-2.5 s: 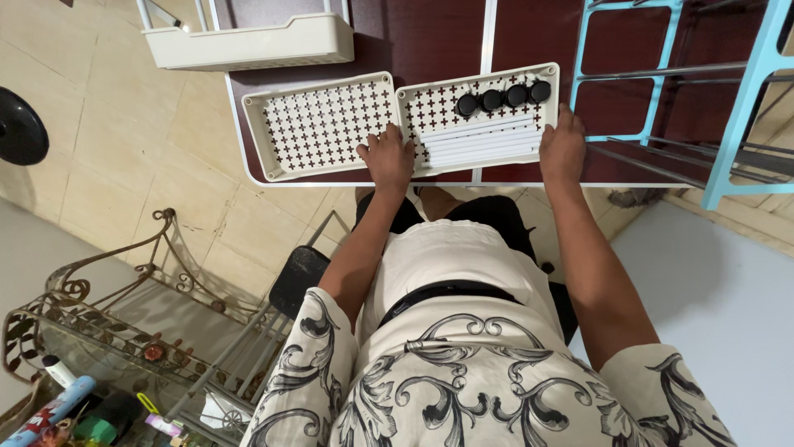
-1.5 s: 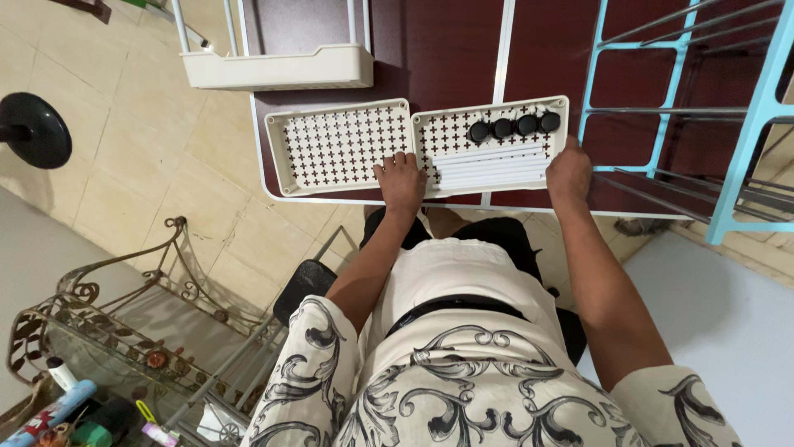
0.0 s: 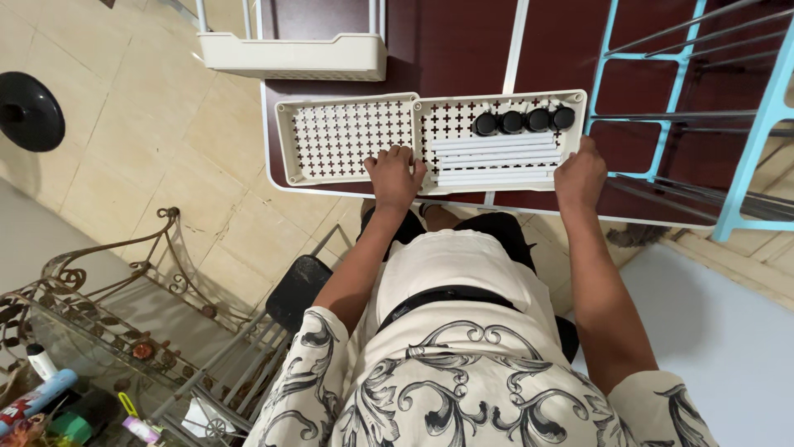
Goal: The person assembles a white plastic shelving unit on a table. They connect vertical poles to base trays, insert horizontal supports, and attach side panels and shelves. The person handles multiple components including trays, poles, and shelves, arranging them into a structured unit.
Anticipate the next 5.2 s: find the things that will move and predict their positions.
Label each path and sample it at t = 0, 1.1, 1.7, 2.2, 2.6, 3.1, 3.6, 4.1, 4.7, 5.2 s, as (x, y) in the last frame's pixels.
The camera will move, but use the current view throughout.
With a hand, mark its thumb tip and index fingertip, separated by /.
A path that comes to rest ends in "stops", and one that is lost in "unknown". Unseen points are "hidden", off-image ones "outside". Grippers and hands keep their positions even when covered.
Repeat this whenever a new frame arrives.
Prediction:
white perforated tray holding poles and wheels: (500, 143) (403, 145) (410, 145) (429, 148) (430, 148) (423, 149) (397, 154) (399, 156) (438, 151) (460, 134)
empty white perforated tray: (347, 139) (322, 133) hidden hidden hidden hidden hidden hidden hidden hidden
left hand: (417, 162)/(410, 165) (331, 163)/(325, 164) (337, 165)/(330, 167) (358, 167)/(350, 168) (360, 169)/(352, 169) (355, 163)/(344, 153) (316, 119)/(317, 106) (318, 126)/(322, 119) (359, 164)/(361, 153) (400, 176)/(397, 169)
right hand: (572, 154)/(579, 141) (480, 158)/(485, 142) (484, 158)/(490, 143) (502, 161)/(509, 146) (502, 161)/(509, 145) (493, 160)/(501, 149) (457, 190)/(458, 188) (433, 194)/(443, 186) (483, 168)/(486, 157) (511, 127)/(511, 117)

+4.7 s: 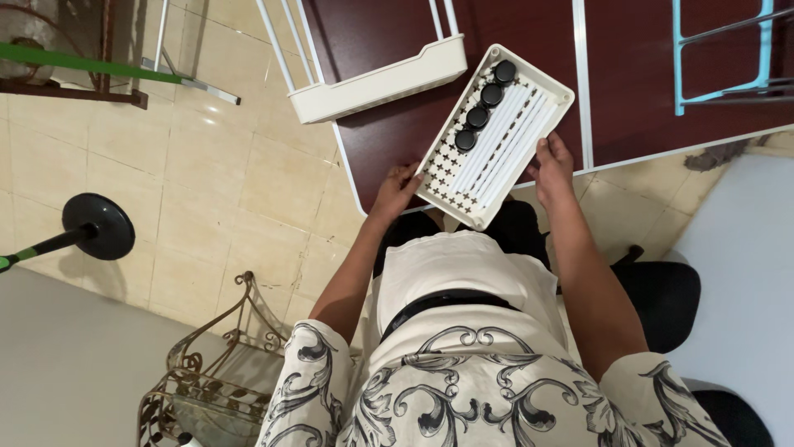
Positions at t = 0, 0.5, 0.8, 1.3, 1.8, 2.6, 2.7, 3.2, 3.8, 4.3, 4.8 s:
white perforated tray holding poles and wheels: (494, 137) (513, 112) (522, 103) (528, 100) (520, 87) outside outside outside outside outside outside
left hand: (420, 176)/(417, 165) (462, 174)/(455, 169) (474, 170)/(465, 167) (480, 142)/(465, 129) (471, 130)/(463, 110) (486, 29)/(476, 9) (487, 23)/(477, 3) (486, 19)/(478, 2) (498, 62)/(478, 48) (475, 127)/(462, 114) (415, 145)/(403, 130)
right hand: (541, 139)/(540, 127) (557, 90)/(552, 81) (560, 81)/(554, 72) (561, 115)/(555, 100) (553, 113)/(551, 95) outside outside outside (582, 9)/outside (546, 72)/(540, 50) (486, 77)/(481, 53)

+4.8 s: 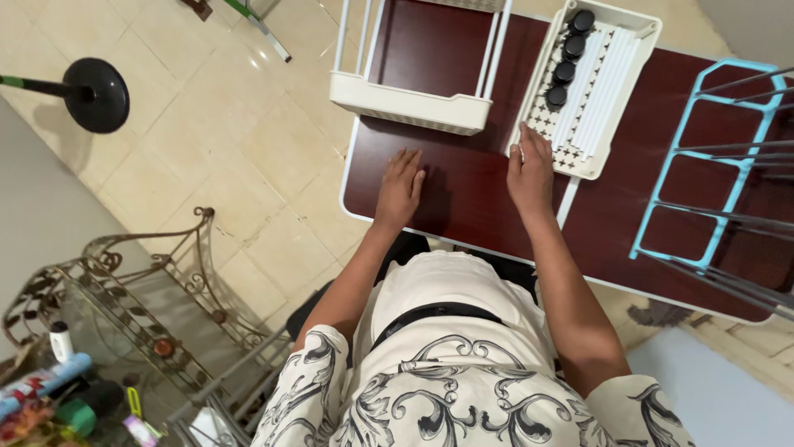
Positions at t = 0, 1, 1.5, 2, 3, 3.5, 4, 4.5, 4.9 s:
white two-tier shelving unit: (419, 60) (442, 51) (451, 65) (452, 139) (427, 148) (426, 140) (437, 144) stops
white plastic pole: (499, 50) (499, 50) (499, 50) (499, 50) (499, 50) (495, 159) (505, 165) (504, 169) (502, 160)
left hand: (421, 172)/(418, 152) (356, 68)/(366, 69) (354, 98)/(366, 97) (361, 176)/(372, 174) (340, 187)/(348, 175) (366, 150)/(365, 116) (440, 110)/(456, 76) (460, 97)/(477, 66) (460, 98)/(476, 68)
right hand: (515, 148)/(521, 125) (514, 93)/(510, 95) (520, 130)/(513, 129) (509, 213)/(502, 208) (479, 220)/(477, 216) (494, 195)/(501, 187) (520, 126)/(529, 122) (516, 108)/(516, 114) (515, 110)/(512, 117)

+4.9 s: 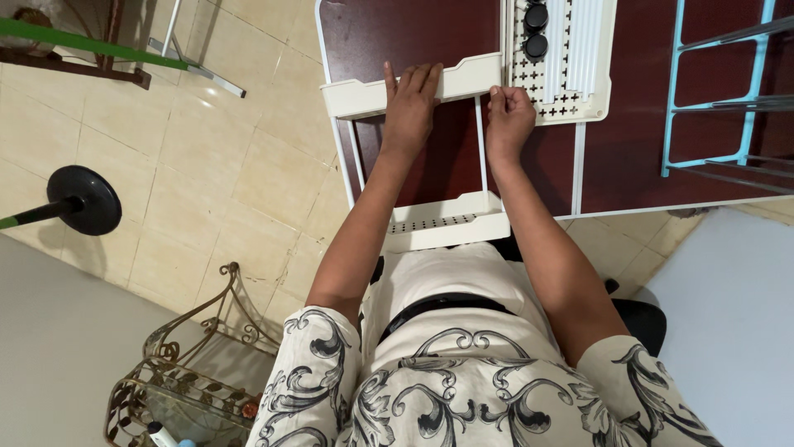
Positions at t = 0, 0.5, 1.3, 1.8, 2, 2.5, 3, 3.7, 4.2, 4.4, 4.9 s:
white plastic pole: (498, 149) (499, 152) (502, 178) (506, 186) (510, 189) (507, 178) (507, 163) (508, 157) (508, 154) (509, 154) (505, 166)
left hand: (432, 99)/(437, 63) (430, 100)/(438, 64) (429, 156)/(428, 120) (455, 233)/(458, 202) (464, 241)/(466, 212) (491, 233)/(483, 221) (485, 212)/(489, 211) (489, 211)/(484, 216) (493, 213)/(487, 214) (492, 212)/(487, 214) (484, 210)/(479, 202)
right hand: (494, 88)/(493, 96) (496, 90)/(505, 73) (501, 174)/(510, 160) (516, 200)/(515, 195) (519, 200)/(518, 195) (503, 193)/(504, 188) (496, 177)/(494, 178) (500, 172)/(499, 168) (501, 165)/(498, 169) (503, 163)/(497, 166) (510, 168)/(506, 164)

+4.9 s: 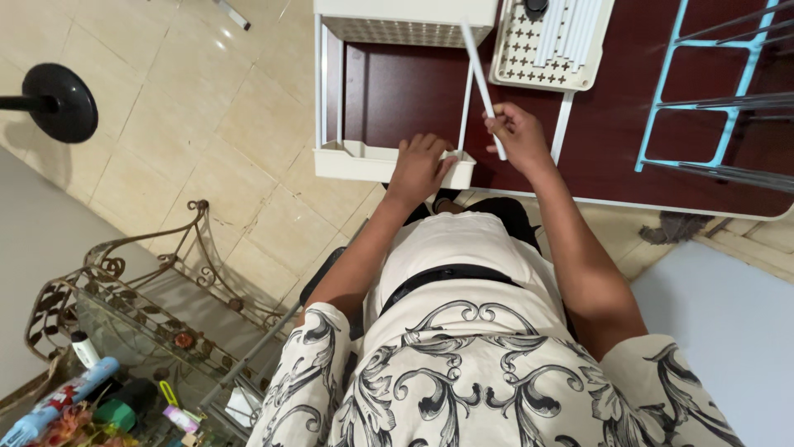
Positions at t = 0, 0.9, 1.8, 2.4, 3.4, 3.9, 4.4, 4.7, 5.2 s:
white two-tier shelving unit: (398, 91) (382, 86) (382, 86) (382, 86) (382, 86) (382, 86) (382, 86) (382, 86) (410, 87)
white plastic pole: (484, 91) (494, 106) (561, 35) (558, 15) (558, 13) hidden hidden hidden hidden
left hand: (453, 159)/(450, 151) (417, 90)/(441, 74) outside outside (527, 4)/outside (498, 60)/(514, 20) (436, 118)/(439, 85) (380, 133)/(372, 102) (343, 137)/(325, 110)
right hand: (486, 121)/(483, 118) (530, 128)/(535, 114) (545, 99)/(551, 86) (537, 86)/(542, 74) (535, 82)/(541, 68) (523, 95)/(533, 81) (494, 127)/(503, 111) (467, 157)/(472, 137) (440, 185)/(450, 153)

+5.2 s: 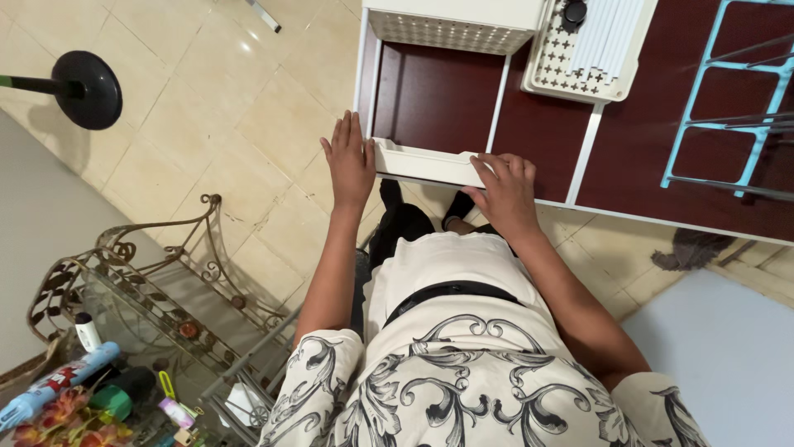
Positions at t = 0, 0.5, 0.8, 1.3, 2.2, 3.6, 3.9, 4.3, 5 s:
white two-tier shelving unit: (440, 92) (436, 84) (442, 72) (458, 65) (498, 56) (501, 71) (507, 69) (513, 65) (510, 53)
left hand: (370, 139)/(355, 112) (362, 118)/(367, 110) (385, 118)/(384, 101) (439, 156)/(444, 120) (485, 159)/(491, 107) (489, 46)/(501, 8) (491, 17)/outside (500, 2)/outside outside
right hand: (463, 191)/(474, 160) (456, 181)/(456, 152) (477, 175)/(482, 150) (513, 173)/(515, 141) (522, 139)/(519, 124) (572, 35)/(571, 21) (568, 7)/(565, 7) outside/(562, 1) outside

